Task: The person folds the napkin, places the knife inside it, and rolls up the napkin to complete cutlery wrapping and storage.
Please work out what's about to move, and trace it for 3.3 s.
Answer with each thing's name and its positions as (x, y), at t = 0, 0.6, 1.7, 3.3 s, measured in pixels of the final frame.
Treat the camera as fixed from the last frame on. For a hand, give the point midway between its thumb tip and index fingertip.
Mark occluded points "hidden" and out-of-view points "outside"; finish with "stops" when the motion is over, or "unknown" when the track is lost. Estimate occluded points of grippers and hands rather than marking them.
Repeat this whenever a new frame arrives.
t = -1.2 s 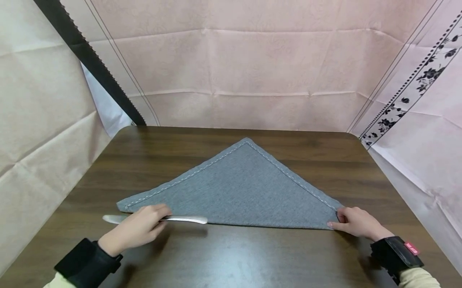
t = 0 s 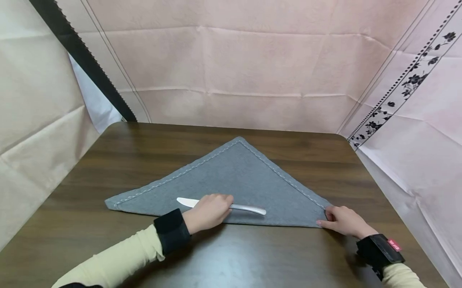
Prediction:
silver table knife: (222, 206) (229, 209) (232, 210) hidden
left hand: (228, 209) (231, 209) (206, 209) unknown
right hand: (323, 222) (322, 222) (311, 219) unknown

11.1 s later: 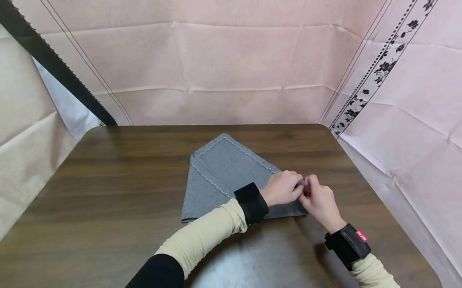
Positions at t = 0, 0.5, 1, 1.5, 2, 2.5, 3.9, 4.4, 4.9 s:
gray cloth napkin: (232, 183) (231, 181) (225, 181) (222, 182) (222, 182) (223, 181) (224, 183) (222, 180) (223, 179)
left hand: (297, 188) (273, 172) (220, 174) (186, 197) (184, 212) (190, 213) (199, 220) (206, 217) (203, 212)
right hand: (302, 190) (295, 199) (272, 205) (260, 213) (257, 216) (256, 219) (240, 169) (235, 211) (243, 208)

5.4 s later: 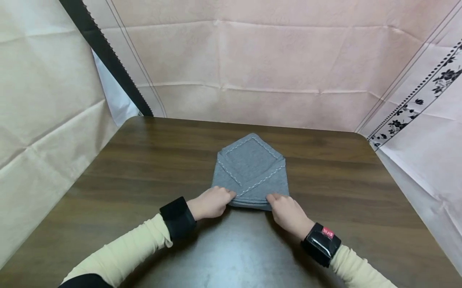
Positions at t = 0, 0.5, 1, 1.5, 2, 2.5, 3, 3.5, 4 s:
left hand: (225, 202) (221, 191) (225, 186) (230, 194) (229, 195) (225, 194) (219, 187) (215, 181) (216, 181)
right hand: (272, 205) (272, 193) (278, 189) (276, 194) (279, 205) (281, 204) (284, 193) (285, 186) (286, 188)

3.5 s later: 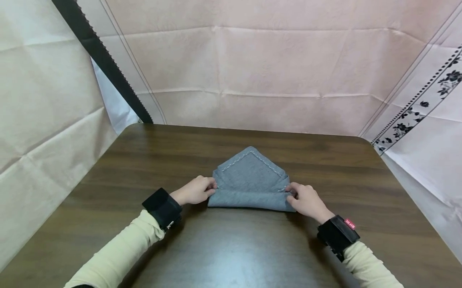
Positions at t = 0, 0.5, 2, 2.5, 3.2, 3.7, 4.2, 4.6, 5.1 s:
left hand: (214, 191) (215, 191) (217, 200) (214, 186) (214, 184) (216, 191) (237, 201) (236, 197) (234, 197)
right hand: (286, 194) (287, 197) (287, 212) (289, 195) (287, 189) (286, 194) (265, 201) (265, 199) (269, 201)

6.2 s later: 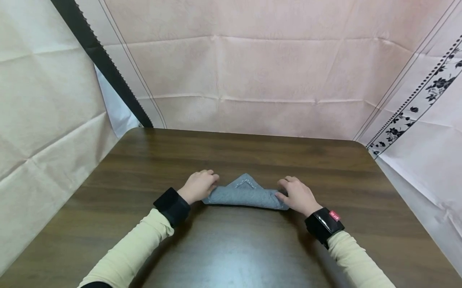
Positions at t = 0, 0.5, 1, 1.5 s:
gray cloth napkin: (245, 194) (247, 194) (246, 208) hidden
left hand: (217, 187) (223, 197) (222, 200) unknown
right hand: (273, 192) (267, 203) (270, 203) unknown

